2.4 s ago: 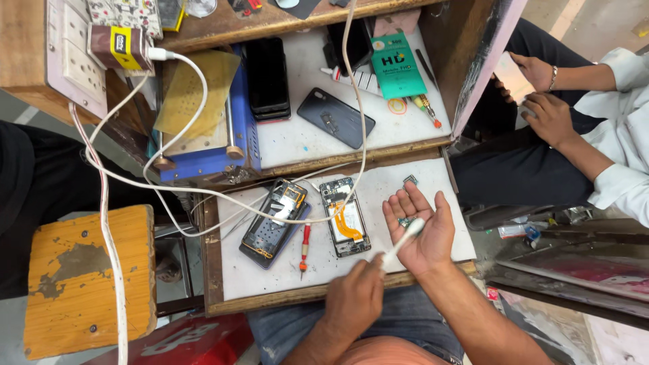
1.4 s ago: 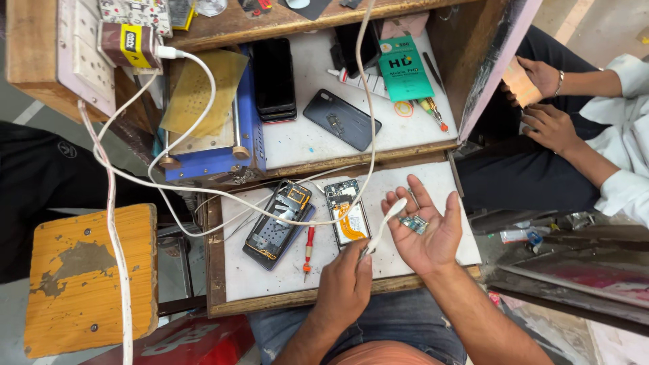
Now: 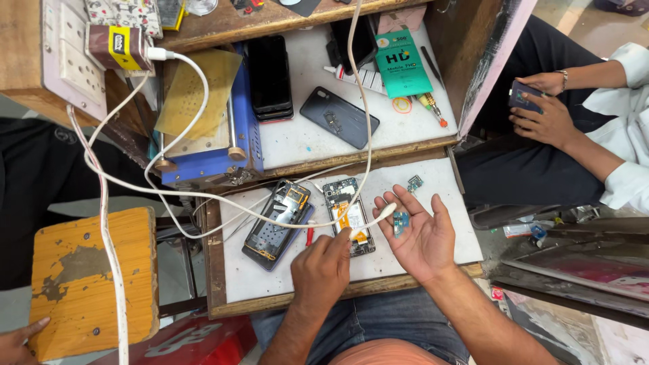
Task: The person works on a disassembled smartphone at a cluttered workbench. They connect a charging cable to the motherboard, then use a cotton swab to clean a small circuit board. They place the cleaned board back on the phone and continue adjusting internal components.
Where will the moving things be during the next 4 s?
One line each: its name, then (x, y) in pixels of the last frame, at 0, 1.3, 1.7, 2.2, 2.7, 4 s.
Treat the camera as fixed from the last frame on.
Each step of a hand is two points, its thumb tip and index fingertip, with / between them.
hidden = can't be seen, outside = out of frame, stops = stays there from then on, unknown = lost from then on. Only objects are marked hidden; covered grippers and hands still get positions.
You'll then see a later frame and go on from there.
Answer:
white toothbrush: (361, 227) (343, 254) (338, 240) (362, 237) (360, 257) (363, 249)
small blue-green circuit board: (400, 221) (363, 271) (385, 239) (380, 259) (391, 249) (397, 244)
left hand: (353, 247)/(354, 233) (351, 272)/(354, 273) (338, 260)/(350, 262) (369, 252)/(368, 241) (350, 268)/(348, 257) (354, 260)/(349, 251)
right hand: (438, 194)/(399, 189) (365, 282)/(355, 263) (390, 243)/(384, 231) (387, 255)/(375, 249) (399, 242)/(390, 237) (403, 238)/(394, 232)

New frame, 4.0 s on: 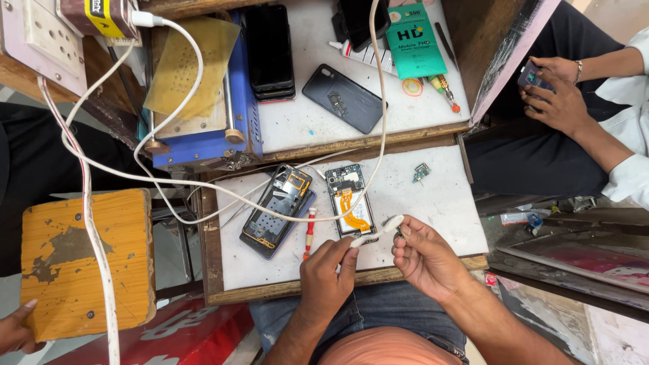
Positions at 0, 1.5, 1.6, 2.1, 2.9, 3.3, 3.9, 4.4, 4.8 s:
white toothbrush: (365, 238) (378, 244) (377, 245) (368, 244) (373, 243) (372, 243) (333, 217) (355, 241) (351, 228)
left hand: (355, 249)/(350, 240) (364, 253)/(362, 243) (367, 254)/(364, 244) (356, 252)/(355, 245) (365, 253)/(366, 247) (366, 255)/(367, 249) (340, 240)/(340, 236) (345, 247)/(341, 236) (349, 245)/(346, 235)
right hand: (406, 227)/(397, 221) (410, 241)/(398, 233) (410, 240)/(397, 231) (411, 240)/(398, 237) (408, 235)/(397, 236) (409, 235)/(403, 236) (410, 243)/(405, 239) (412, 237)/(408, 227) (409, 233)/(406, 223)

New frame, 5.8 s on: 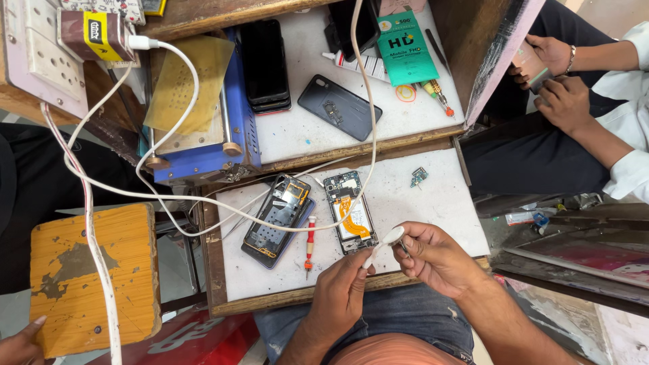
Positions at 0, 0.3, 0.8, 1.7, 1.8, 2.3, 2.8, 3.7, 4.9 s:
white toothbrush: (373, 253) (370, 252) (371, 247) (312, 126) (312, 126) (312, 126) (312, 126) (312, 126) (357, 278)
small blue-green circuit board: (403, 246) (400, 245) (400, 241) (396, 242) (389, 253) (375, 280) (369, 255) hidden (297, 238)
left hand: (365, 267)/(370, 249) (366, 260)/(370, 244) (364, 262)/(368, 242) (324, 184)/(321, 166) (354, 237)/(349, 218) (364, 285)/(359, 278) (364, 267)/(357, 262) (308, 164)/(291, 148) (351, 306)/(356, 267)
right hand: (407, 238)/(395, 241) (406, 238)/(398, 243) (407, 234)/(400, 237) (399, 240)/(390, 223) (393, 250)/(383, 227) (378, 267)/(368, 245) (385, 247)/(378, 235) (395, 237)/(388, 226) (395, 237)/(365, 214)

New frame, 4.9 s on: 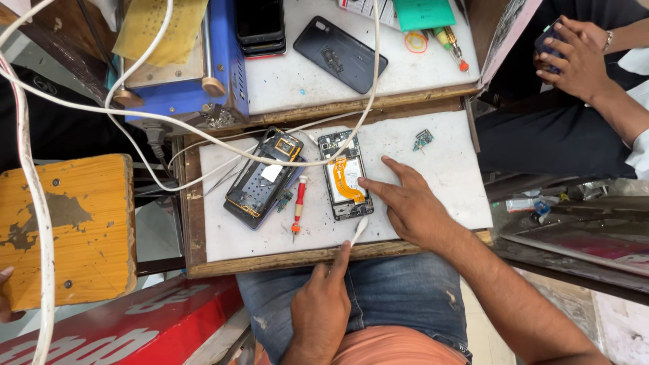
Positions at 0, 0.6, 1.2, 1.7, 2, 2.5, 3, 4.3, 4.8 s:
white toothbrush: (348, 247) (284, 113) (274, 79) stops
small blue-green circuit board: (284, 201) (284, 201) (284, 201) (284, 201) (316, 214) (370, 235) (362, 216) stops
left hand: (340, 277)/(348, 236) (281, 145)/(278, 112) (285, 235)/(281, 223) (287, 212)/(280, 211) (350, 256)/(344, 253) (359, 247)/(353, 239) (355, 230)/(350, 222) (348, 230)/(351, 217) (345, 230)/(349, 211)
right hand: (392, 207)/(361, 180) (382, 217)/(370, 210) (379, 214)/(382, 209) (384, 212)/(381, 206) (377, 244)/(371, 224) (384, 232)/(379, 224) (385, 217)/(375, 204) (378, 230)/(370, 215) (375, 231)/(366, 214)

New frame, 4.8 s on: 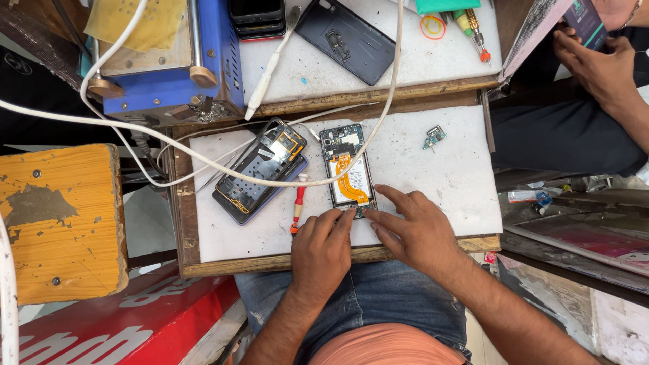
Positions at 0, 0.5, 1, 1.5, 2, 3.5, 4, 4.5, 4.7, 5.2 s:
left hand: (346, 229)/(351, 209) (348, 231)/(356, 211) (350, 228)/(359, 213) (348, 225)/(362, 201) (345, 228)/(362, 201) (344, 222)/(357, 200) (347, 222)/(358, 200) (349, 223)/(359, 201) (349, 223)/(359, 201) (345, 218)/(351, 196)
right hand: (377, 230)/(368, 212) (380, 230)/(371, 213) (386, 221)/(379, 209) (394, 210)/(387, 201) (390, 212)/(384, 202) (389, 229)/(373, 204) (387, 226)/(374, 202) (385, 227)/(374, 202) (383, 224)/(376, 202) (379, 225)/(373, 204)

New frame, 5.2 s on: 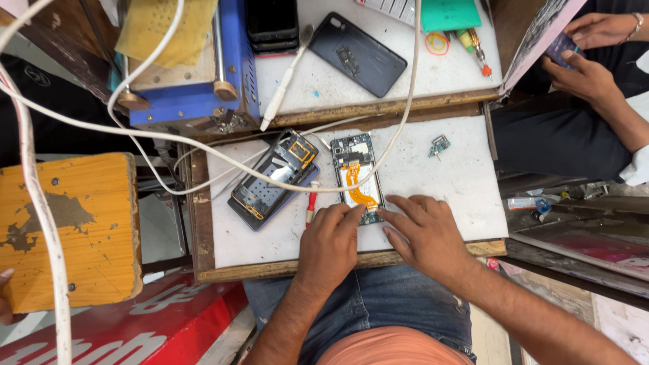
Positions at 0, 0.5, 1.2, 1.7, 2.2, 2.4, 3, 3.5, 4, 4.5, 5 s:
left hand: (354, 224)/(360, 203) (338, 190)/(343, 167) (337, 191)/(340, 166) (337, 199)/(342, 169) (336, 197)/(338, 170) (334, 190)/(340, 168) (335, 198)/(340, 168) (352, 247)/(367, 221) (346, 227)/(351, 201) (336, 193)/(338, 164) (336, 195)/(338, 162)
right hand: (387, 231)/(381, 211) (384, 230)/(378, 210) (383, 232)/(377, 211) (384, 232)/(377, 211) (383, 233)/(376, 212) (384, 233)/(377, 212) (401, 226)/(387, 207) (397, 234)/(381, 212) (397, 230)/(376, 209) (388, 243)/(370, 214) (367, 245)/(369, 209)

